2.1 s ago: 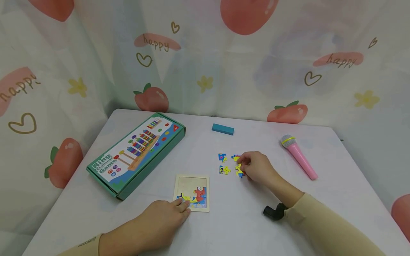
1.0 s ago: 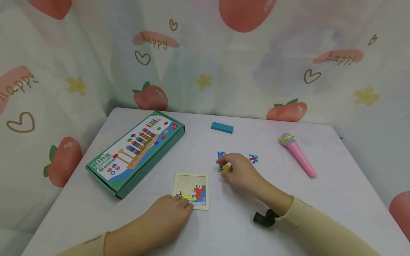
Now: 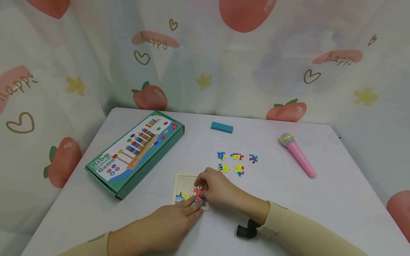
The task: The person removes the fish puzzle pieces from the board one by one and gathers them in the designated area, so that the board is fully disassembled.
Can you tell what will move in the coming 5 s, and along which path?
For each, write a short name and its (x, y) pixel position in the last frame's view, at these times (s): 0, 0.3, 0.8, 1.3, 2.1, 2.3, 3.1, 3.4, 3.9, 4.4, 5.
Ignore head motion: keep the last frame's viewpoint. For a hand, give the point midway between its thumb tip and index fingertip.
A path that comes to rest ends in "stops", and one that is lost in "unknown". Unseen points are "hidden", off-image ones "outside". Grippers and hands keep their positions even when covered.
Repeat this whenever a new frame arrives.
red puzzle piece with fish eye: (199, 190) (200, 190) (198, 191) (200, 190) (249, 176) (255, 171) stops
left hand: (203, 221) (203, 221) (202, 220) (202, 221) (201, 221) (201, 222) (203, 222) (203, 222) (208, 228) (205, 231) (185, 222)
right hand: (205, 191) (205, 192) (204, 188) (206, 189) (254, 173) (261, 168) (260, 170) (259, 167) (221, 178) (196, 188) (191, 196)

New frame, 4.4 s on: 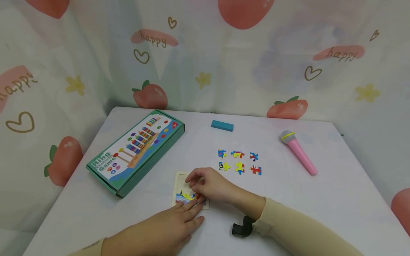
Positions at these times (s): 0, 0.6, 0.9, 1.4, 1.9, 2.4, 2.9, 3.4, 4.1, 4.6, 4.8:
light blue corner puzzle piece: (179, 197) (179, 197) (180, 198) (180, 198) (179, 198) (181, 198) (188, 194) (219, 182) (224, 181) stops
left hand: (205, 229) (185, 220) (184, 222) stops
right hand: (196, 186) (191, 194) (191, 198) (190, 198) (190, 198) (189, 195) (197, 189) (227, 178) (230, 176) (226, 175) (214, 180)

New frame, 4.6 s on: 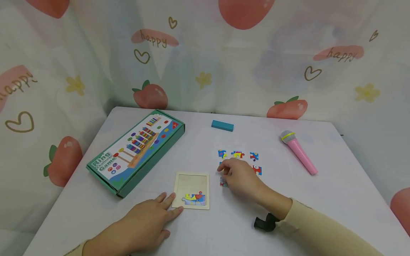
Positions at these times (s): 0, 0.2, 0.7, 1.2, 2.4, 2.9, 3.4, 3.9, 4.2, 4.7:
yellow and blue edge puzzle piece: (190, 199) (190, 199) (190, 199) (190, 198) (197, 193) (232, 181) (239, 183) stops
right hand: (226, 175) (215, 180) (196, 194) (196, 200) (205, 189) (240, 178) (245, 179) (245, 178) (230, 181) (205, 197)

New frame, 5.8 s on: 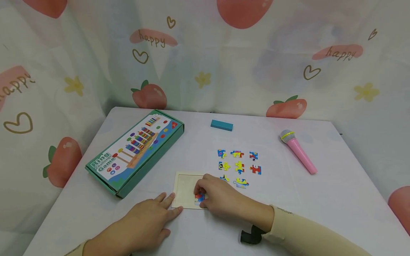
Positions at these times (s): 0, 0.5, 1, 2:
red and blue corner puzzle piece: (199, 198) (200, 198) (200, 198) (258, 184)
right hand: (205, 201) (206, 199) (205, 195) (262, 181)

